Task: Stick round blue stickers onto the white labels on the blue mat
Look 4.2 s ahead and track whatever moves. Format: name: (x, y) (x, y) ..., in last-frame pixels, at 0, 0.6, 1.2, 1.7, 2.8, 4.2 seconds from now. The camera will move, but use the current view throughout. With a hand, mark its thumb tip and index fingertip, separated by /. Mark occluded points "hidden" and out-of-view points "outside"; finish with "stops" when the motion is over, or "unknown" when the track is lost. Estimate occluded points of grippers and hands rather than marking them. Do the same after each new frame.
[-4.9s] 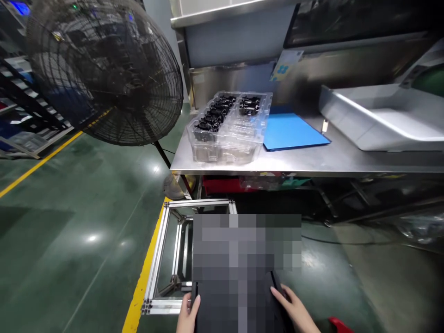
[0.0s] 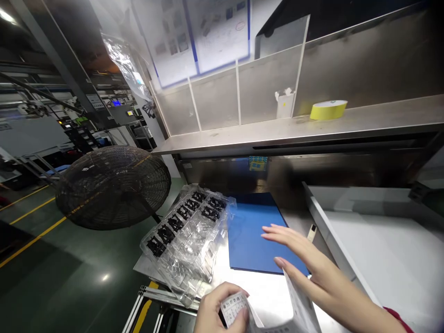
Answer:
white printed paper labels: (267, 319) (273, 321) outside (271, 331) (278, 329) (255, 297)
left hand: (242, 313)/(245, 303) (251, 294)/(255, 303) (251, 302)/(259, 318) (250, 297)/(256, 312) (254, 289)/(265, 293) (252, 279)/(256, 291)
right hand: (280, 262)/(266, 238) (263, 299)/(252, 287) (258, 302)/(265, 309) (258, 305)/(262, 305) (263, 291)/(266, 291) (260, 283)/(266, 295)

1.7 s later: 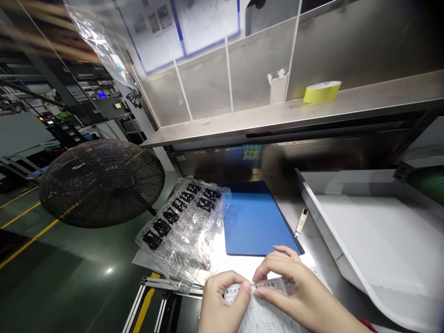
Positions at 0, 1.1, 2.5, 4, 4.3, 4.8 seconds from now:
white printed paper labels: (264, 310) (270, 308) (249, 280) (229, 278) (281, 312) (283, 317)
left hand: (244, 280)/(250, 293) (247, 273)/(258, 275) (245, 263)/(250, 274) (223, 248)/(221, 254) (258, 270)/(260, 274) (263, 278)/(256, 283)
right hand: (252, 287)/(255, 286) (256, 274)/(259, 273) (254, 266)/(259, 277) (295, 302)/(281, 300) (281, 288)/(262, 264) (272, 275)/(272, 281)

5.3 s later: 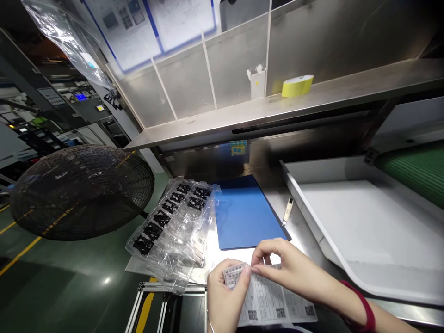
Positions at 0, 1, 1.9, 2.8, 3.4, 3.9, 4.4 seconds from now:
white printed paper labels: (267, 298) (253, 287) (258, 272) (248, 290) (245, 299) (235, 289) (240, 297)
left hand: (249, 264)/(249, 274) (243, 257)/(243, 272) (226, 256)/(231, 255) (235, 263)/(219, 240) (236, 257)/(235, 274) (223, 247)/(227, 259) unknown
right hand: (253, 266)/(255, 271) (259, 272)/(254, 262) (257, 254)/(258, 246) (246, 264)/(250, 269) (247, 266)/(257, 279) (262, 283)/(255, 287) (265, 303)/(260, 301)

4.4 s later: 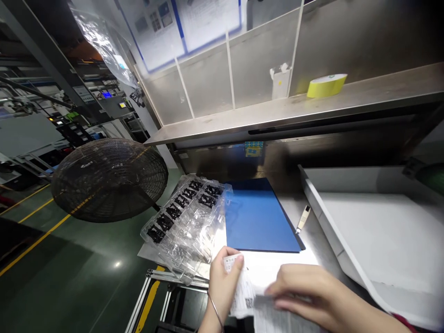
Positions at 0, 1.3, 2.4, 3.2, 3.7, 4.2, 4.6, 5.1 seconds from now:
white printed paper labels: (250, 296) (265, 299) (244, 284) (254, 289) (240, 271) (252, 261) (262, 269) (278, 258)
right hand: (275, 305)/(270, 303) (255, 263)/(259, 270) (275, 299)/(271, 306) (246, 261)/(240, 254) (241, 276)/(239, 269) (258, 258)/(267, 269) (265, 256)/(271, 266) (284, 240)/(289, 262)

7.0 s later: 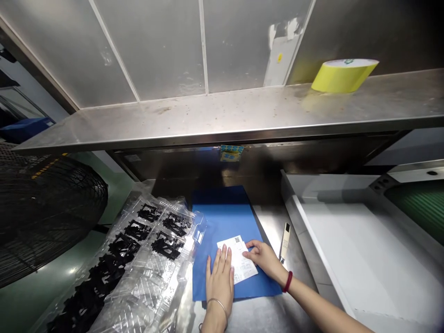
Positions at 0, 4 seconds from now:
right hand: (241, 250)/(243, 250) (238, 215)/(238, 214)

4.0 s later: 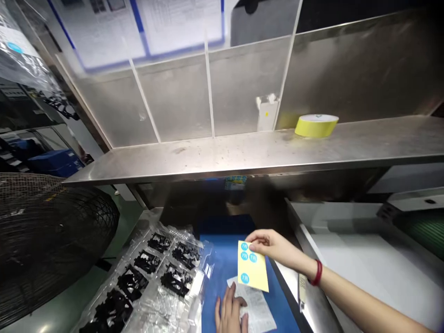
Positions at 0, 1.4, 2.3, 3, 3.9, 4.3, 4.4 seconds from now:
yellow sheet of blue stickers: (253, 266) (247, 318) (247, 322) outside outside outside outside
round blue sticker: hidden hidden (250, 279) (231, 295) stops
right hand: (246, 246)/(246, 246) (247, 310)/(241, 302) (250, 278)/(249, 281) (229, 287)/(233, 290) outside/(229, 323) outside/(229, 328) outside

